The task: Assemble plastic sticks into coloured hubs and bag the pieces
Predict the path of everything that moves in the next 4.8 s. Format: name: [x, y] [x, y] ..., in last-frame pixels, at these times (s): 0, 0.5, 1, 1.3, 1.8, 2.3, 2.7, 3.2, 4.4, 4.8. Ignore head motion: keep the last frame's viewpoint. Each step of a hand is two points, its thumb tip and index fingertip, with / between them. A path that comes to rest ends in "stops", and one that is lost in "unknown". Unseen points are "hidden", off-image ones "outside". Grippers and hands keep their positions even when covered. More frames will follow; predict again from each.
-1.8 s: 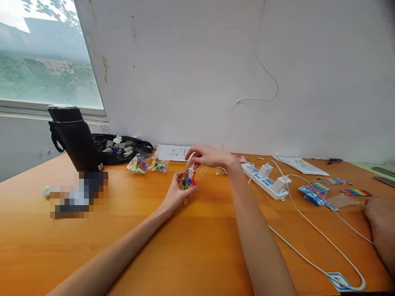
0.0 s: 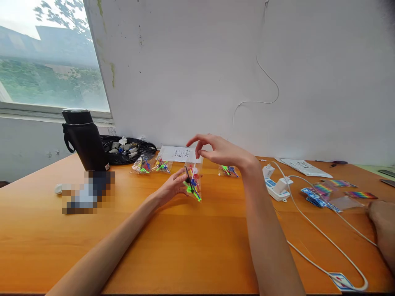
clear bag of coloured pieces: [193, 183] [191, 181] [195, 185] [199, 185] [201, 188] [200, 192] [194, 196] [193, 199] [190, 195] [185, 185]
white stick with hub: [195, 173] [185, 175] hidden hidden hidden hidden hidden hidden hidden hidden
left hand: [188, 175]/[195, 170] [197, 183]/[194, 177] [192, 178]/[198, 181] [198, 187]/[199, 182] [202, 200]/[203, 188] [200, 198]/[202, 183] [190, 177]/[193, 176] [190, 178]/[189, 172] [185, 175]/[183, 172] [177, 168]/[176, 165]
right hand: [203, 154]/[188, 148] [197, 147]/[194, 136] [206, 170]/[204, 174] [207, 171]/[206, 174] [206, 170]/[206, 174] [206, 171]/[206, 175] [205, 173]/[204, 174] [207, 171]/[201, 174] [195, 189]/[195, 177] [192, 195]/[191, 181]

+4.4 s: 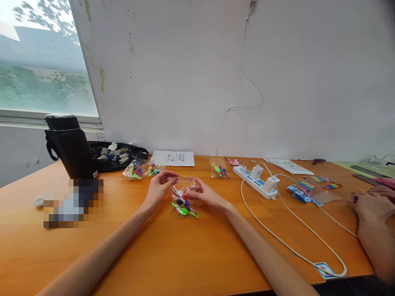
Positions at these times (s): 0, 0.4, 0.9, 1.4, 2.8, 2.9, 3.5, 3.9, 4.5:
clear bag of coloured pieces: [184, 199] [179, 189] [189, 184] [202, 166] [205, 167] stops
clear plastic bag: [153, 169] [153, 169] [153, 169] [153, 169] [156, 168] [156, 169] [178, 180] [180, 182] [176, 185]
left hand: [178, 178]/[176, 176] [171, 172]/[169, 169] [172, 177]/[172, 175] [173, 178]/[173, 176] [163, 184]/[162, 172] [164, 185]/[165, 175] [171, 186]/[169, 174] [175, 184]/[175, 172] [170, 174]/[173, 172]
right hand: [189, 192]/[188, 180] [186, 198]/[185, 185] [198, 181]/[199, 177] [210, 167]/[211, 166] [205, 186]/[200, 187] [205, 186]/[200, 187] [203, 180]/[197, 180] [200, 185]/[193, 181] [190, 190]/[186, 186]

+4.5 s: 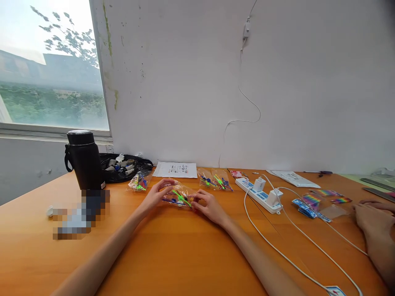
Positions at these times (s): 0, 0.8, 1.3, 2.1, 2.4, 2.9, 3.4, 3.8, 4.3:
clear plastic bag: [179, 197] [175, 195] [167, 170] [167, 191] [167, 190] [168, 186] [180, 194] [180, 198] [181, 190]
green stick with hub: hidden [181, 203] [187, 212] stops
blue stick with hub: hidden [183, 210] [183, 221] stops
left hand: [173, 186]/[176, 184] [166, 180]/[170, 180] [149, 175]/[153, 167] [162, 190]/[165, 183] [165, 200]/[173, 187] [161, 192]/[171, 183] [166, 191]/[170, 185] [168, 188]/[165, 188] [167, 180]/[167, 182]
right hand: [193, 203]/[188, 198] [189, 206]/[186, 201] [192, 206]/[188, 208] [192, 203]/[190, 206] [192, 202]/[189, 206] [192, 203]/[189, 206] [198, 193]/[195, 196] [199, 194]/[197, 192] [197, 191]/[194, 192]

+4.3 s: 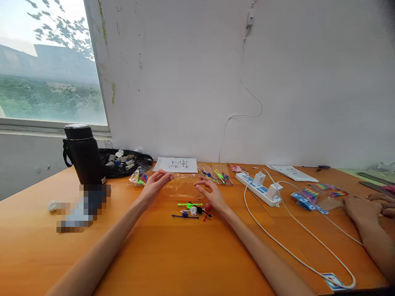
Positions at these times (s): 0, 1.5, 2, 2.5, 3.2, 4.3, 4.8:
clear plastic bag: [183, 184] [170, 183] [169, 183] [169, 183] [169, 183] [174, 186] [167, 179]
yellow plastic stick: [200, 197] [200, 197] [200, 197] [200, 197] hidden [194, 203] [196, 200]
white stick with hub: [193, 210] [193, 210] [193, 210] [193, 210] [191, 218] stops
black stick with hub: [199, 210] [199, 210] [199, 210] [199, 210] [200, 217] stops
red stick with pink hub: [207, 208] [207, 208] [207, 208] [207, 208] [205, 221] [209, 223] [209, 223]
left hand: [168, 175]/[168, 176] [159, 189]/[156, 171] [164, 193]/[163, 180] [179, 194]/[183, 184] [194, 219]/[201, 212] [166, 192]/[171, 185] [158, 180]/[161, 178]
right hand: [198, 185]/[196, 186] [203, 181]/[199, 183] [175, 267]/[168, 242] [225, 239]/[206, 239] [198, 208]/[197, 208] [197, 203]/[196, 204] [198, 200]/[196, 202]

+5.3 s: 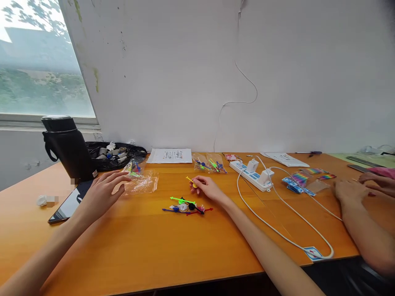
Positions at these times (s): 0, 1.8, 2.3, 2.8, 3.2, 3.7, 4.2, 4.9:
clear plastic bag: [141, 184] [128, 188] [133, 188] [127, 187] stops
yellow plastic stick: [191, 182] [197, 175] [196, 176] [196, 176] [196, 175] [188, 178] [188, 179] [184, 181]
yellow round hub: [194, 186] [198, 180] [197, 181] [197, 181] [195, 177] [187, 182] [188, 183] [185, 185]
right hand: [193, 180]/[191, 184] [197, 173]/[197, 177] [197, 174]/[196, 178] [196, 174]/[196, 178] [197, 176]/[195, 174] [190, 181]/[188, 179] [189, 180]/[187, 180] [187, 184]/[185, 185]

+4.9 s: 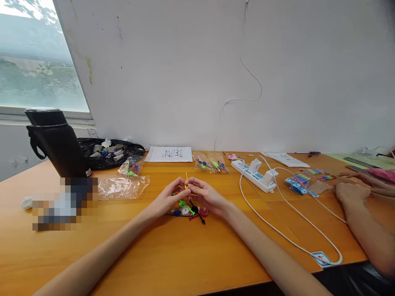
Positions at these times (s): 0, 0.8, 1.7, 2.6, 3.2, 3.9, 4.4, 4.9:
yellow plastic stick: [186, 182] [186, 186] [192, 178] [182, 180] [178, 179] [186, 181] stops
yellow round hub: [186, 186] [185, 191] [173, 177] hidden hidden [216, 179] stops
black stick with hub: [194, 210] [194, 210] [194, 210] [194, 210] [194, 210] [194, 210] [194, 209] [200, 199]
left hand: [190, 190]/[190, 190] [188, 194]/[189, 197] [176, 179]/[177, 180] [175, 176]/[172, 177] [173, 174]/[178, 186] [177, 187]/[182, 182] stops
right hand: [191, 185]/[188, 186] [188, 189]/[187, 193] [194, 180]/[191, 181] [192, 173]/[186, 176] [177, 181]/[178, 178] [214, 180]/[216, 177] [188, 201]/[193, 204] [191, 191]/[197, 197]

